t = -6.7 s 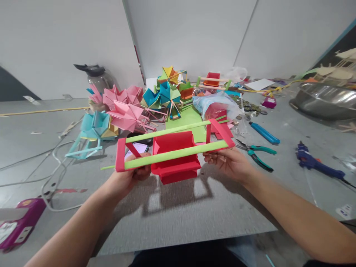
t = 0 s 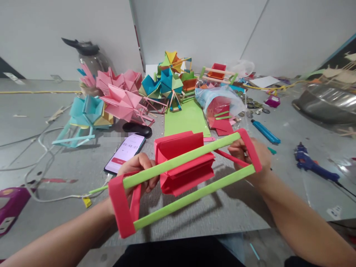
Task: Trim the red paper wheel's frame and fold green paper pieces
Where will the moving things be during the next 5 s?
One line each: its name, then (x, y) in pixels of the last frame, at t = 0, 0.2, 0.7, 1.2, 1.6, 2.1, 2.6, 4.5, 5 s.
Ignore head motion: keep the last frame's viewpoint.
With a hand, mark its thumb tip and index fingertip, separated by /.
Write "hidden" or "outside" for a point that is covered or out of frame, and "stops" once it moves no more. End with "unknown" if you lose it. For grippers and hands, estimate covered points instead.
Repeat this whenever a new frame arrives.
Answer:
left hand: (151, 173)/(148, 177) (151, 172)/(149, 177) (153, 172)/(150, 175) (153, 172)/(151, 175) (154, 172)/(151, 176) (155, 173)/(152, 175) (155, 173)/(152, 176) (156, 171)/(153, 174) (154, 168)/(154, 171)
right hand: (223, 150)/(226, 151) (231, 148)/(228, 152) (222, 149)/(220, 153) (223, 148)/(223, 154) (224, 147)/(225, 152) (228, 148)/(228, 155) (223, 150)/(221, 155) (230, 150)/(230, 158) (225, 155)/(219, 155)

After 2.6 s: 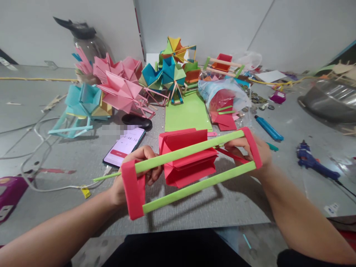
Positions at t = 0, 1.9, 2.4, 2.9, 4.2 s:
red paper wheel with green and red frame: (187, 161) (188, 160) (187, 158) (187, 159) (178, 146)
left hand: (155, 166)/(151, 169) (157, 164)/(153, 167) (154, 161)/(154, 164) (154, 161)/(152, 166) (146, 152)/(138, 162)
right hand: (226, 145)/(223, 149) (234, 145)/(233, 153) (227, 150)/(221, 150) (226, 148)/(224, 151) (252, 134)/(254, 132)

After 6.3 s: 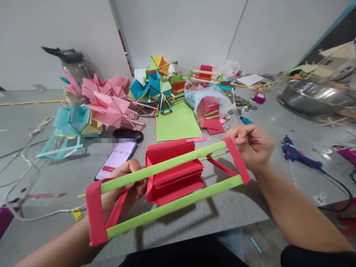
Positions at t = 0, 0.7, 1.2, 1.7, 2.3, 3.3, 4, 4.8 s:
red paper wheel with green and red frame: (174, 175) (175, 176) (174, 171) (175, 172) (175, 174) (172, 171) (169, 165) (172, 170)
right hand: (236, 140)/(238, 143) (233, 144)/(235, 148) (235, 135)/(239, 135) (236, 136)/(242, 137) (233, 137)/(239, 138) (206, 160)/(200, 150) (210, 160)/(207, 151) (212, 165)/(202, 155)

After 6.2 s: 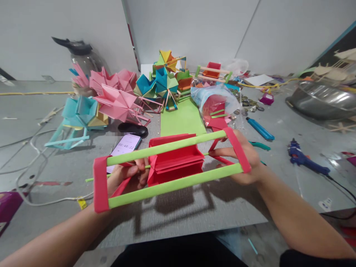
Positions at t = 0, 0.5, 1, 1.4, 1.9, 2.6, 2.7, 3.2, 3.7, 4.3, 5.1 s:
right hand: (218, 163)/(209, 157) (218, 165)/(210, 158) (234, 161)/(225, 157) (227, 151)/(227, 153) (223, 151)/(225, 158) (217, 152)/(223, 157) (218, 153)/(222, 158) (217, 154)/(219, 150) (220, 148)/(223, 149) (217, 153)/(220, 157) (219, 151)/(217, 153)

